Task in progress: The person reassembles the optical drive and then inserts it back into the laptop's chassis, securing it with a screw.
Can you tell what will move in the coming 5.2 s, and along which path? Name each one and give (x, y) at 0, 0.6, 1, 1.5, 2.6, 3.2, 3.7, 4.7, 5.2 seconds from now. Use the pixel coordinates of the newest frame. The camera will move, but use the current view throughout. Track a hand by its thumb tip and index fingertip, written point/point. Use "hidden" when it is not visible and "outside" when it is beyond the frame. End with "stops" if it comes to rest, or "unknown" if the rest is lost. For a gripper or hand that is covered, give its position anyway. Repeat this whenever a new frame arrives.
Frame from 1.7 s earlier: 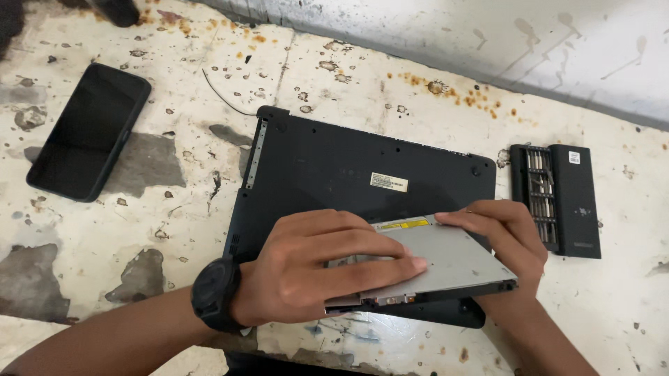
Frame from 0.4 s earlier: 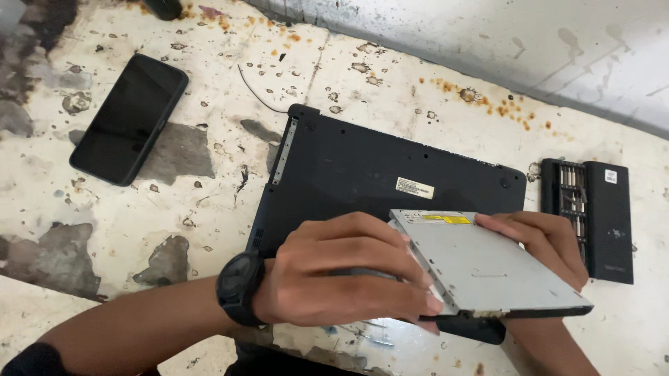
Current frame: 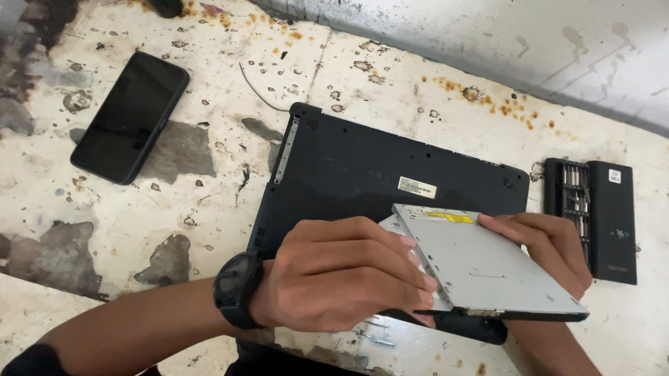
silver optical drive: (479, 265) (472, 277) (461, 278) (505, 275) (505, 244) (513, 244) (514, 249) (530, 248) (534, 260)
small metal bracket: hidden hidden hidden hidden hidden (618, 285) (606, 303) (568, 302) (565, 315)
left hand: (415, 302)/(428, 295) (425, 315)/(434, 282) (442, 316)/(459, 305) (504, 318)/(514, 299) (515, 320)/(545, 264) (527, 299)/(552, 261) (556, 302)/(563, 279) (557, 293)/(580, 286) (533, 281)/(545, 280)
right hand: (495, 233)/(487, 218) (497, 243)/(480, 219) (458, 253)/(454, 215) (608, 253)/(568, 239) (544, 279)/(542, 269) (569, 285)/(559, 283) (554, 311)/(553, 299) (511, 292)/(524, 270) (514, 293)/(521, 280)

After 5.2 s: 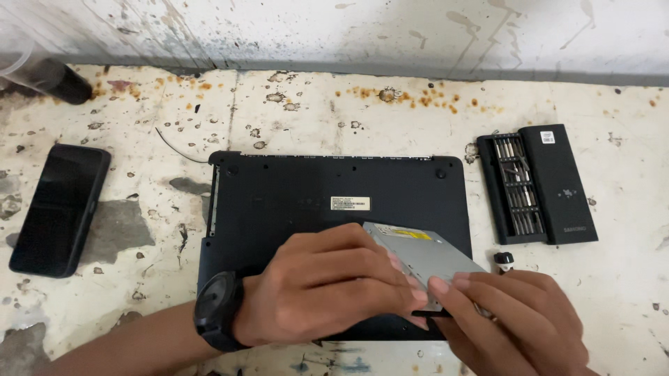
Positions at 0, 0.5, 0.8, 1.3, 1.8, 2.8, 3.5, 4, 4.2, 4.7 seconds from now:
silver optical drive: (429, 267) (428, 268) (429, 268) (430, 271) (430, 275) (456, 271) (430, 295) (404, 248) (370, 217) (428, 238)
small metal bracket: (484, 311) (487, 313) (490, 318) (490, 326) (495, 333) hidden (507, 299) hidden hidden hidden
left hand: (396, 305)/(420, 295) (392, 298)/(397, 287) (389, 300)/(396, 290) (387, 296)/(392, 292) (388, 293)/(387, 288) (404, 295)/(379, 302) (426, 315)/(426, 283) (387, 248)/(379, 248) (351, 167)/(367, 134) (359, 204)/(387, 162)
right hand: (437, 298)/(437, 284) (434, 313)/(440, 286) (433, 320)/(444, 292) (426, 331)/(442, 297) (419, 341)/(441, 300) (452, 366)/(455, 353) (464, 307)/(461, 299) (468, 238)/(473, 215) (491, 239)/(470, 165) (490, 241)/(480, 245)

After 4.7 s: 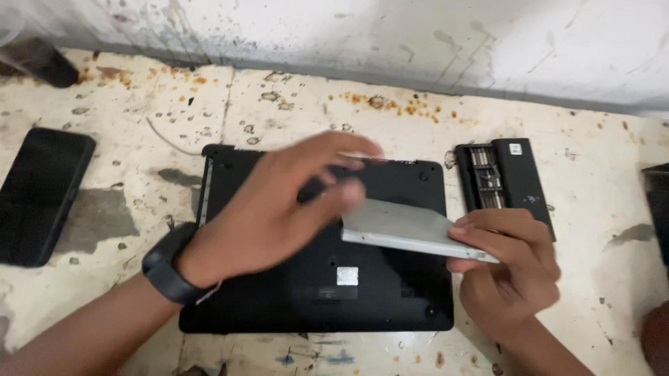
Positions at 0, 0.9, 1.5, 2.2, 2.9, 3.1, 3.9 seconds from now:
silver optical drive: (413, 230) (411, 233) (407, 240) (415, 257) (406, 266) stops
small metal bracket: hidden hidden hidden (479, 264) (422, 276) (428, 269) (411, 280)
left hand: (360, 187)/(383, 155) (382, 239)/(387, 220) (382, 257)/(394, 238) (396, 269)/(406, 251) (396, 276)/(404, 257) (396, 273)/(407, 253) (394, 286)/(406, 263)
right hand: (466, 232)/(458, 235) (456, 230)/(460, 216) (473, 211)/(451, 167) (475, 258)/(480, 241) (402, 285)/(426, 275) (401, 276)/(423, 270) (407, 282)/(414, 276)

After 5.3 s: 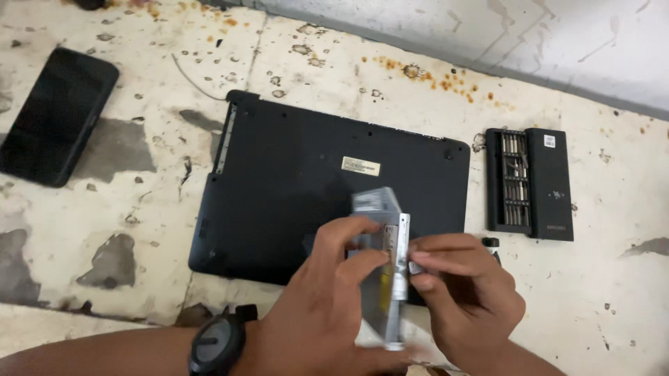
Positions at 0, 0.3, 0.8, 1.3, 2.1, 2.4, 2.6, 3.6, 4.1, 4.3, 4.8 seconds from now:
silver optical drive: (385, 269) (390, 280) (386, 230) (383, 222) (384, 225) (384, 228) stops
left hand: (417, 340)/(396, 248) (372, 319)/(393, 272) (378, 234)/(419, 228) (375, 265)/(407, 237) (379, 263)/(402, 241) (380, 269)/(402, 244) (383, 269)/(403, 245) (389, 262)/(395, 235) (390, 265)/(401, 236) (383, 261)/(400, 237) (388, 270)/(399, 242)
right hand: (417, 274)/(421, 257) (426, 287)/(436, 277) (408, 259)/(422, 243) (401, 272)/(425, 253) (399, 273)/(421, 259) (400, 273)/(418, 262) (405, 275)/(423, 266) (414, 263)/(417, 240) (421, 271)/(424, 251) (419, 274)/(424, 249) (422, 282)/(428, 258)

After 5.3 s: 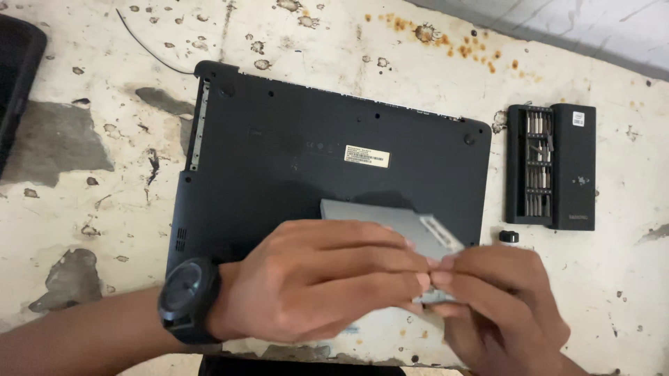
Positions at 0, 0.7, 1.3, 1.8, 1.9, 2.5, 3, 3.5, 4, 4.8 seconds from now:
silver optical drive: (395, 245) (407, 265) (420, 277) (357, 234) (335, 217) (209, 237) (318, 297) (376, 236) (428, 294) (402, 296)
small metal bracket: (433, 297) (443, 322) (439, 313) (561, 237) (537, 223) (481, 219) (393, 314) (418, 276) (528, 265) (429, 299)
left hand: (401, 306)/(424, 279) (417, 345)/(435, 310) (422, 328)/(438, 300) (309, 199)/(333, 177) (251, 111)/(281, 112) (111, 80)/(247, 91) (291, 212)/(360, 192) (363, 225)/(388, 176) (385, 316)/(422, 283) (383, 304)/(415, 284)
right hand: (442, 305)/(440, 277) (449, 310)/(460, 304) (448, 305)/(454, 311) (563, 227)/(587, 236) (562, 226)/(566, 222) (503, 219)/(496, 213) (389, 298)/(389, 307) (429, 264)/(420, 265) (556, 274)/(554, 265) (437, 307)/(435, 301)

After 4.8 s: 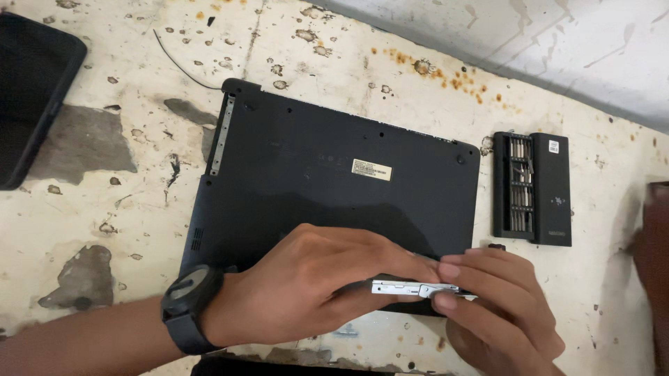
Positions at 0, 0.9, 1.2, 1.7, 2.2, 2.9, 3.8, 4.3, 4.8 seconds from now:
small metal bracket: (435, 290) (422, 308) (422, 309) (422, 308) (428, 306) stops
left hand: (399, 288)/(428, 268) (411, 319)/(426, 286) (409, 319)/(426, 284) (401, 310)/(424, 278) (392, 317)/(420, 297) (395, 317)/(418, 298) (395, 321)/(420, 307) stops
right hand: (442, 298)/(440, 292) (442, 311)/(444, 299) (443, 312)/(444, 303) (442, 312)/(445, 305) (442, 310)/(444, 305) (443, 312)/(450, 306) (446, 311)/(447, 309) stops

